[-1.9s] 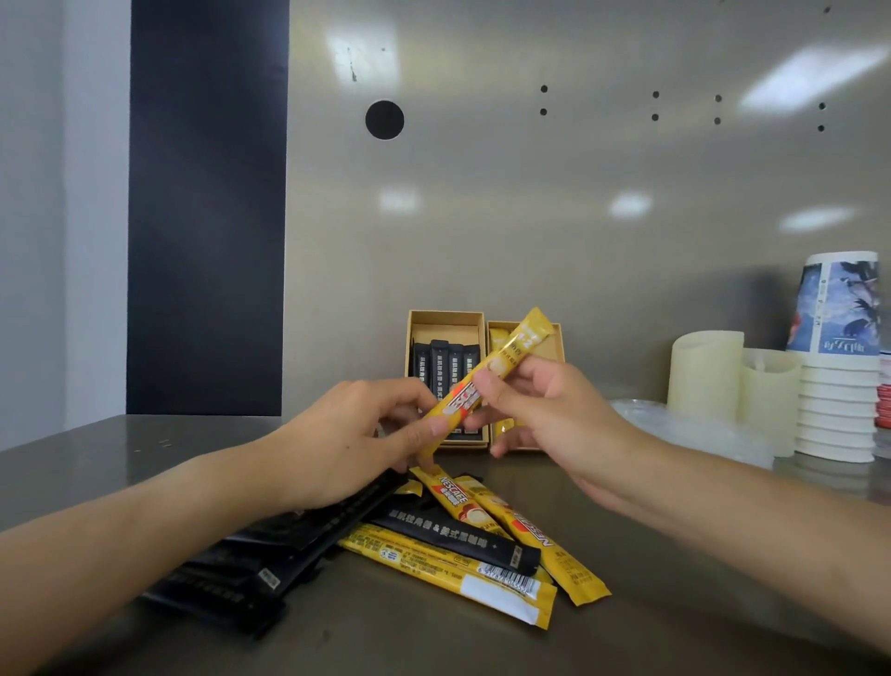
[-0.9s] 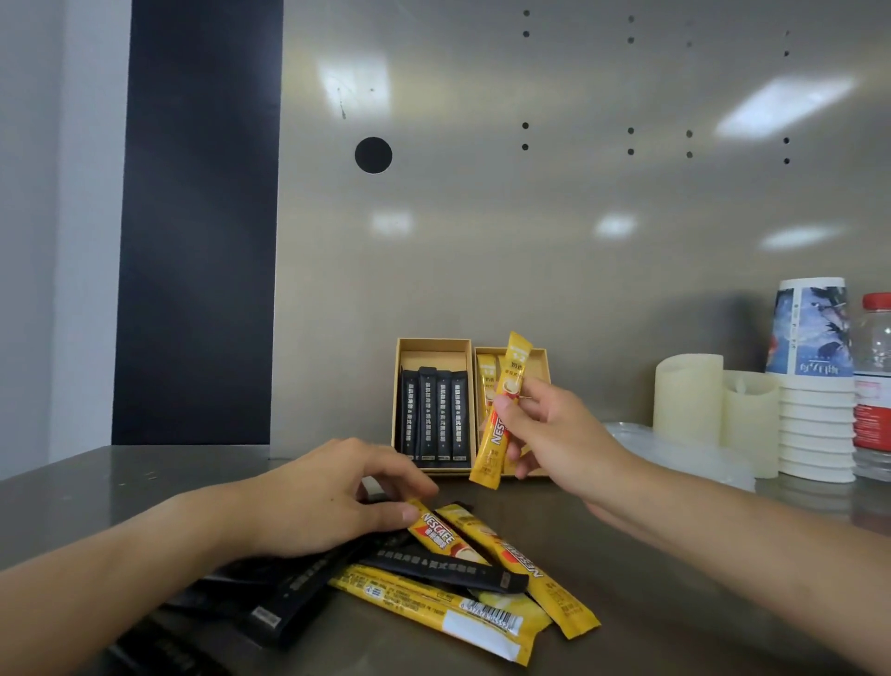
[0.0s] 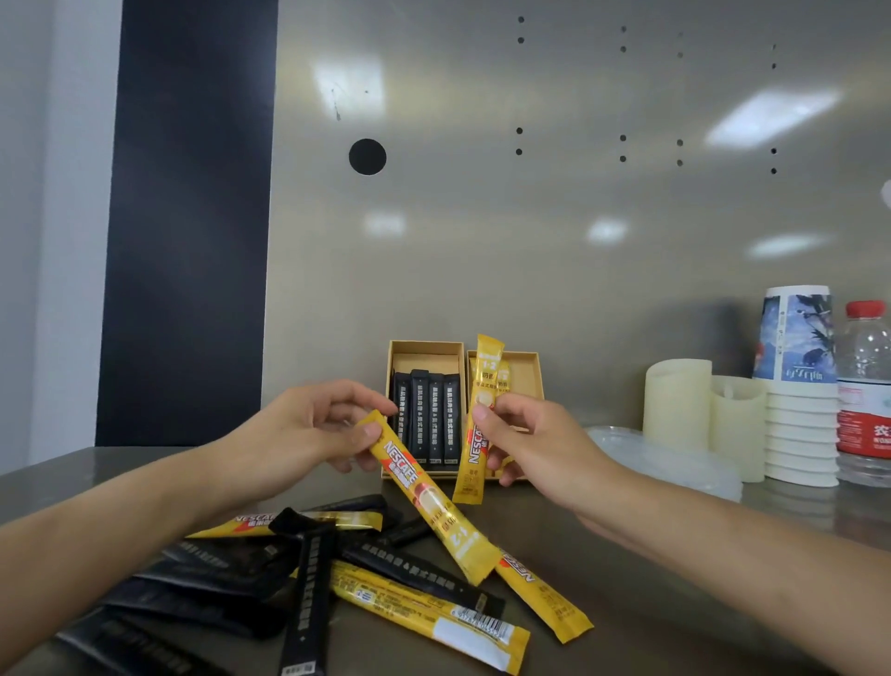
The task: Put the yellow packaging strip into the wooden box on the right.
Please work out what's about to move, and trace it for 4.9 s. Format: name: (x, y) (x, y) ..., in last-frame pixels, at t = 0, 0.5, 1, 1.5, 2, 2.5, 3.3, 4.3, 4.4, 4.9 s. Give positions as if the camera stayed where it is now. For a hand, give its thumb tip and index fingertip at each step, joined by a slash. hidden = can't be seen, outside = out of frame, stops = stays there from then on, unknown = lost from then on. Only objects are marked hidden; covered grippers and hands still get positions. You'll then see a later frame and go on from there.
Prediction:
yellow Nescafe coffee stick: (479, 420) (530, 400) (517, 418) stops
yellow Nescafe coffee stick: (429, 499) (431, 507) (435, 513) (437, 509) (418, 475) (424, 462) (467, 404) (502, 441) (500, 441) (492, 435)
black coffee stick: (309, 599) (309, 599) (309, 599) (309, 599) (309, 599) (309, 599) (309, 599) (309, 599) (309, 599) (353, 587)
left hand: (375, 433)/(393, 418) (379, 441)/(395, 432) (382, 446)/(397, 440) (385, 439)/(399, 431) (372, 404)/(388, 387) (421, 434)/(422, 444) (391, 451)/(379, 470) (358, 486)/(358, 491) (357, 492)/(360, 491) (374, 527)/(389, 491)
right hand: (476, 408)/(469, 425) (525, 389)/(533, 397) (509, 401)/(527, 400) (519, 383)/(516, 384) (436, 465)/(442, 496) (429, 495)/(427, 508) (502, 383)/(495, 383) (499, 407)/(500, 403) (493, 415)/(496, 411) (486, 422)/(490, 418)

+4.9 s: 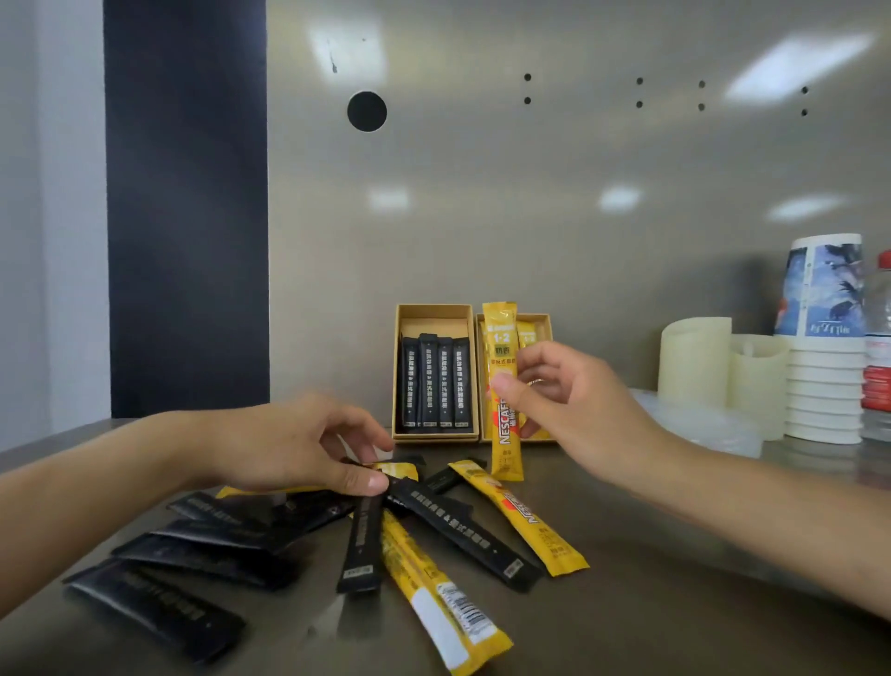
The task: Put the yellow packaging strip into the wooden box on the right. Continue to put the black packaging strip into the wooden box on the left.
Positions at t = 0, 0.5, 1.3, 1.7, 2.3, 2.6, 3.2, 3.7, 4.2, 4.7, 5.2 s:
yellow Nescafe coffee stick: (503, 390) (547, 352) (544, 375) (542, 375) (537, 377) (536, 374) (543, 378) (537, 370) stops
black coffee stick: hidden (442, 480) (440, 477) (443, 478) (442, 478) (444, 477) (445, 478) (418, 448) (403, 437) (409, 411) (421, 416)
black coffee stick: (365, 537) (408, 517) (416, 519) (418, 519) (424, 521) (425, 522) (426, 522) (417, 515) (401, 488) (400, 465) (382, 499)
left hand: (385, 485)/(400, 452) (413, 467)/(421, 446) (418, 469)/(425, 446) (417, 471)/(426, 451) (420, 471)/(427, 450) (420, 473)/(428, 451) (420, 469)/(427, 447) (415, 447)/(427, 426) (389, 425)/(419, 410) (382, 396)/(408, 381) (388, 413)/(409, 380)
right hand: (497, 379)/(501, 375) (538, 342)/(540, 352) (536, 358)/(556, 358) (532, 359)/(552, 352) (535, 357)/(545, 381) (538, 354)/(544, 375) (547, 362)/(547, 365) (484, 389)/(474, 389) (413, 443)/(410, 448) (444, 404)/(445, 450) (433, 435)/(416, 409)

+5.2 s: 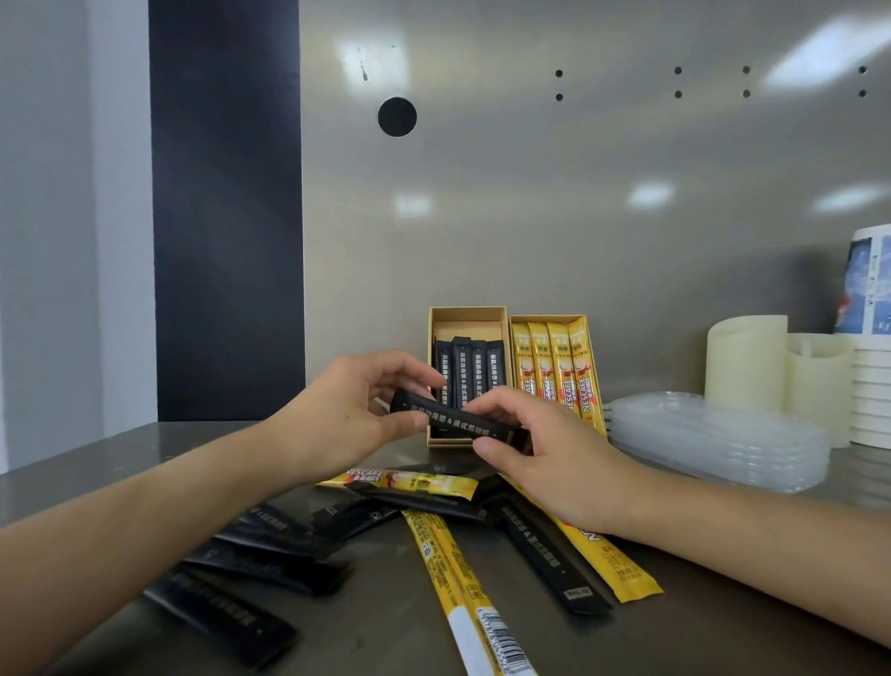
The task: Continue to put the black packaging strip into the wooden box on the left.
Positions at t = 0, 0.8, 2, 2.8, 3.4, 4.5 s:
black coffee stick: (459, 421) (452, 402) (499, 402) (503, 392) (487, 375) (487, 362)
left hand: (425, 417)/(447, 384) (452, 397)/(456, 397) (446, 456)/(451, 466) (446, 457)/(447, 469) (446, 457)/(445, 470) (422, 453)/(442, 460)
right hand: (472, 440)/(454, 414) (456, 443)/(455, 440) (497, 398)/(495, 404) (501, 397)/(503, 396) (479, 368)/(487, 350) (464, 411)/(477, 448)

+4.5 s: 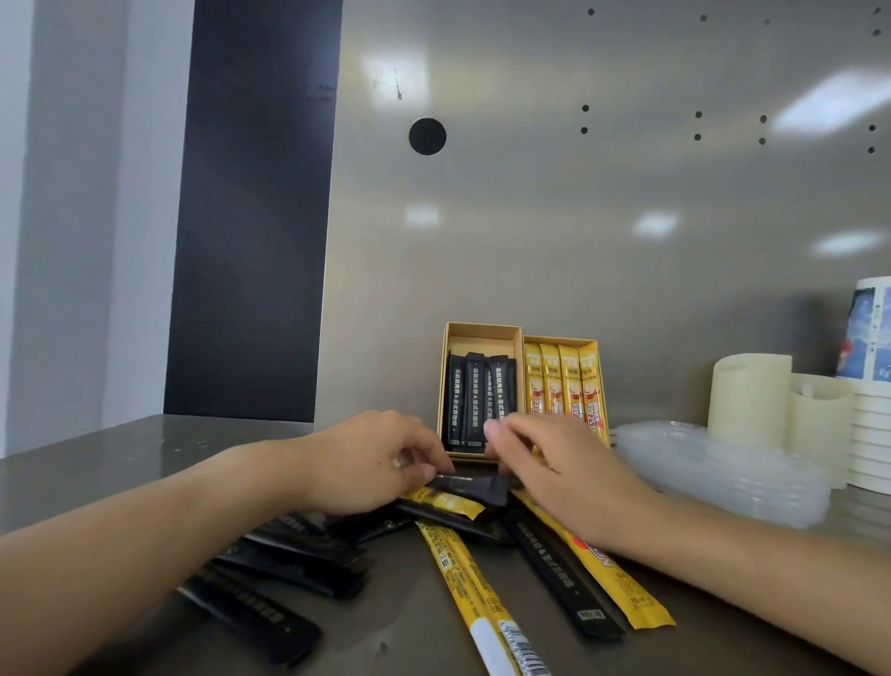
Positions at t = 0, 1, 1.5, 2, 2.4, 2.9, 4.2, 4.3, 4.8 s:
black coffee stick: (462, 485) (487, 433) (487, 429) (492, 433) (471, 418) (490, 424) (516, 424) (513, 426) (496, 389)
left hand: (434, 465)/(453, 473) (462, 434)/(478, 402) (466, 423)/(481, 418) (477, 444)/(479, 451) (477, 424)/(472, 429) (481, 445)/(458, 453) (452, 460)/(441, 465) (445, 460)/(441, 469) (464, 471)/(443, 483)
right hand: (482, 426)/(489, 464) (491, 445)/(479, 438) (490, 445)/(482, 441) (486, 447)/(485, 419) (495, 451)/(488, 413) (496, 429)/(489, 431) (518, 420)/(513, 410) (515, 419)/(510, 414) (494, 380)/(496, 372)

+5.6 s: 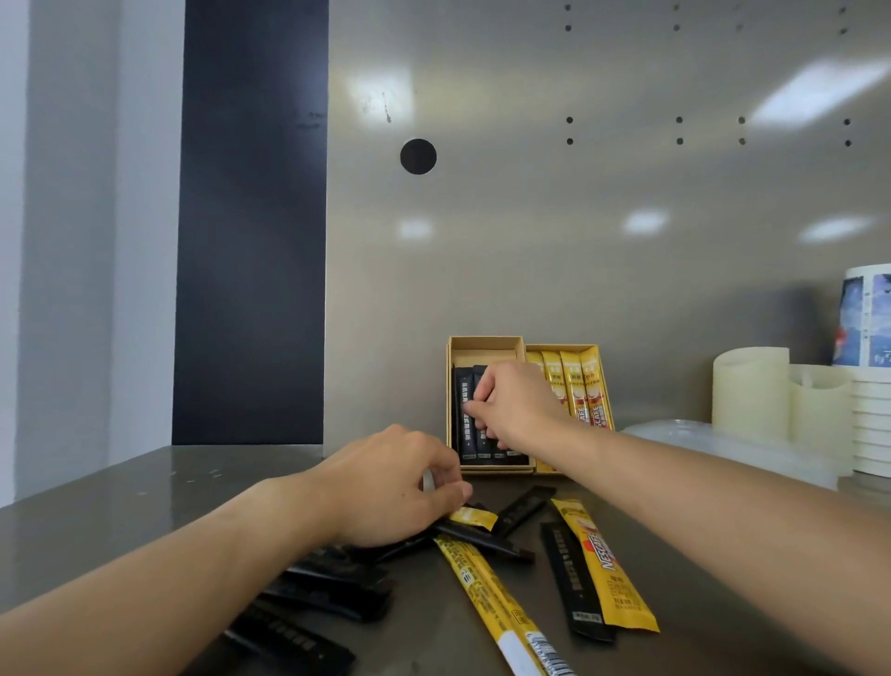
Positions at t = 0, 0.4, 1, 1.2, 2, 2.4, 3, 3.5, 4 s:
black coffee stick: (522, 510) (522, 510) (515, 499) (523, 470) (520, 452) (513, 456) (512, 465) (531, 463) (471, 412)
left hand: (474, 485)/(457, 500) (476, 482)/(447, 501) (498, 481)/(480, 499) (495, 476)/(485, 489) (486, 414)/(484, 459) (506, 445)/(508, 431) (502, 472)/(507, 466) (509, 473)/(508, 468) (471, 425)/(465, 432)
right hand: (467, 401)/(475, 417) (486, 439)/(488, 458) (535, 493)/(523, 500) (541, 460)/(543, 486) (516, 493)/(517, 487) (517, 493)/(515, 489) (514, 495)/(512, 492) (522, 475)/(520, 469) (557, 473)/(541, 453)

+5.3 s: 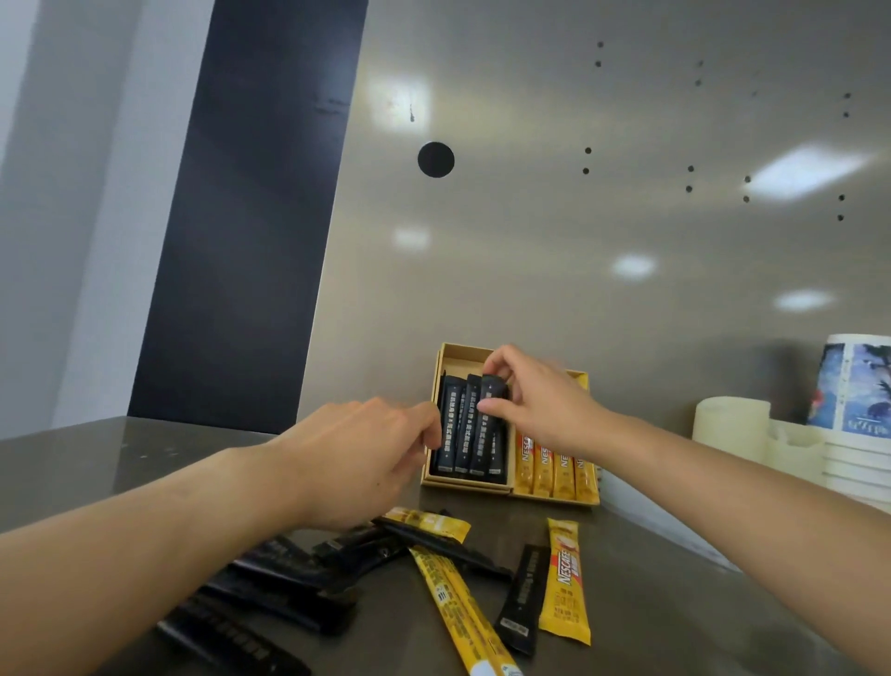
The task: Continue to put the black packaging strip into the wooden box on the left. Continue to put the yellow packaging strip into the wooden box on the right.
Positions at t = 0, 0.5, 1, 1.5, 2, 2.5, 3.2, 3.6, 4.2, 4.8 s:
yellow Nescafe coffee stick: (565, 577) (565, 577) (565, 577) (565, 572) (534, 519) (537, 485) (509, 463) (492, 470) (548, 431) (591, 451)
black coffee stick: (486, 425) (496, 433) (520, 432) stops
left hand: (429, 447)/(440, 443) (431, 451)/(444, 444) (465, 475)/(481, 471) (491, 489)/(488, 500) (533, 471)/(476, 501) (500, 468)/(471, 473) (454, 386)/(426, 414) (459, 358)/(430, 390) (482, 459)/(458, 460) (456, 498)/(461, 501)
right hand: (475, 401)/(482, 372) (477, 393)/(467, 389) (552, 528)/(532, 532) (562, 536)/(530, 537) (549, 504)/(543, 502) (548, 487)/(549, 496) (546, 509)/(525, 506) (513, 544)/(492, 542) (572, 411)/(548, 418) (580, 423)/(569, 436)

